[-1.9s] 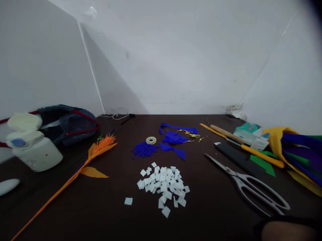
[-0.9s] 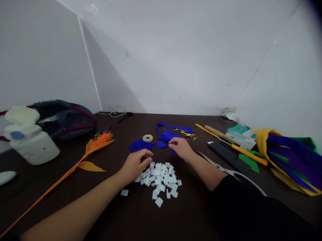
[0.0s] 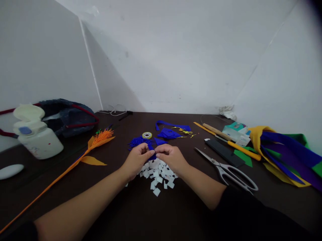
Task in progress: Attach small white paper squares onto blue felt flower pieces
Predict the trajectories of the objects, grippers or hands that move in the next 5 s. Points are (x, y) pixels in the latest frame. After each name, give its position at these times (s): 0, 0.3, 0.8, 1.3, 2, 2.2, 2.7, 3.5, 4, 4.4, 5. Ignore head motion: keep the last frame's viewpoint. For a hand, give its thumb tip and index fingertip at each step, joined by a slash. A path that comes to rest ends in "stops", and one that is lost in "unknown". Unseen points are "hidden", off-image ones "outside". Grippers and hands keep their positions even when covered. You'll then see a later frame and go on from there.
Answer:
blue felt petal piece: (154, 153) (154, 155) (154, 158) (154, 155) (154, 154) (155, 153) (155, 152) (168, 145) (161, 150) (156, 153) (153, 150)
left hand: (154, 151)/(152, 152) (155, 153)/(153, 153) (154, 154)/(153, 155) (152, 150)/(150, 153) (156, 155)/(153, 158) (155, 154)/(153, 158) (156, 157)/(154, 158) (142, 150)/(140, 151) (150, 153)/(150, 149) (155, 154)/(155, 158) (153, 152)/(153, 154)
right hand: (157, 154)/(155, 152) (156, 157)/(155, 148) (157, 156)/(158, 153) (156, 159)/(156, 152) (160, 158)/(158, 156) (161, 155)/(158, 151) (158, 157)/(157, 154) (169, 144)/(172, 142) (163, 154)/(162, 143) (161, 153)/(162, 149) (163, 159)/(158, 161)

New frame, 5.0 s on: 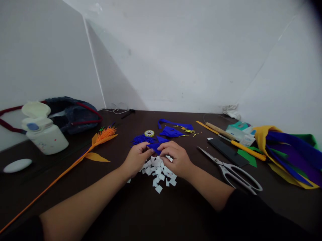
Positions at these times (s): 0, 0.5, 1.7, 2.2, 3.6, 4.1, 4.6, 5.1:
blue felt petal piece: (159, 156) (157, 157) (178, 148) stops
left hand: (155, 150)/(155, 152) (153, 148)/(153, 148) (143, 153)/(144, 152) (145, 153)/(146, 154) (151, 150)/(154, 146) (151, 154)/(156, 155) (152, 153)/(154, 154) (152, 151)/(152, 150)
right hand: (165, 156)/(160, 158) (164, 161)/(158, 163) (151, 154)/(150, 153) (154, 152)/(153, 152) (156, 145)/(154, 147) (169, 148)/(165, 149) (166, 150)/(163, 148) (162, 152)/(160, 149)

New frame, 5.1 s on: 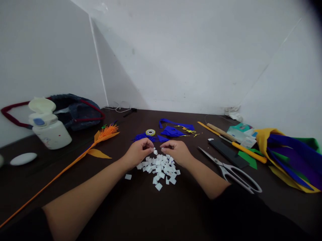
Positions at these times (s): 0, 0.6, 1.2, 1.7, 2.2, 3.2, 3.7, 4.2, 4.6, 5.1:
blue felt petal piece: hidden hidden hidden (135, 152) (135, 152) (135, 152) (135, 152) (135, 152) (137, 151) (137, 145)
left hand: (153, 150)/(153, 148) (152, 148)/(156, 149) (151, 159)/(153, 159) (160, 159)/(163, 155) (157, 146)/(156, 151) (157, 146)/(156, 148) (158, 150)/(160, 152) (136, 146)/(135, 147) (136, 153)/(135, 147) (139, 142)/(137, 144)
right hand: (163, 150)/(161, 148) (167, 142)/(168, 149) (165, 146)/(165, 147) (167, 147)/(167, 148) (165, 147)/(162, 145) (161, 148)/(157, 142) (158, 151)/(155, 146) (167, 143)/(168, 148) (171, 139)/(172, 149) (176, 137)/(175, 139)

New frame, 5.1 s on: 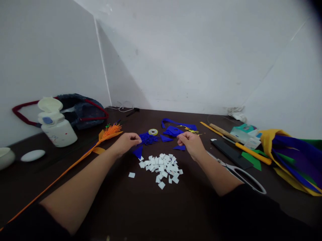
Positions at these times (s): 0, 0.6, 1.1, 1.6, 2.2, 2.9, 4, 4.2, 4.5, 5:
blue felt petal piece: (141, 144) (163, 144) (164, 144) (160, 144) (163, 145) (162, 144) (161, 144) (161, 142) (162, 143) (164, 145)
left hand: (142, 142)/(140, 143) (161, 144)/(161, 148) (162, 148)/(160, 152) (160, 144)/(157, 148) (162, 146)/(159, 149) (162, 146)/(160, 146) (162, 147)/(162, 150) (162, 147)/(161, 150) (162, 147)/(160, 152) (164, 150)/(163, 155)
right hand: (179, 136)/(177, 139) (165, 150)/(165, 147) (166, 150)/(168, 151) (167, 147)/(165, 144) (166, 149)/(164, 148) (168, 146)/(165, 145) (165, 149)/(164, 145) (165, 149)/(163, 147) (166, 148)/(164, 149) (167, 147)/(164, 145)

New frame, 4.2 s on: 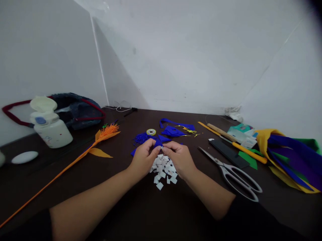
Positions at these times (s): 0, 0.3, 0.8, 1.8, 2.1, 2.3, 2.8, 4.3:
blue felt petal piece: (159, 143) (160, 143) (161, 145) (163, 150) (161, 149) (161, 148) stops
left hand: (160, 147)/(159, 151) (160, 148)/(158, 152) (162, 151)/(162, 156) (163, 151)/(161, 157) (161, 149)/(157, 157) (161, 149)/(157, 158) (162, 154)/(166, 155) (159, 150)/(164, 148)
right hand: (163, 149)/(161, 147) (164, 148)/(163, 149) (166, 147)/(163, 145) (164, 152)/(166, 150) (162, 153)/(164, 150) (163, 152)/(165, 149) (167, 150)/(168, 151) (170, 152)/(165, 150)

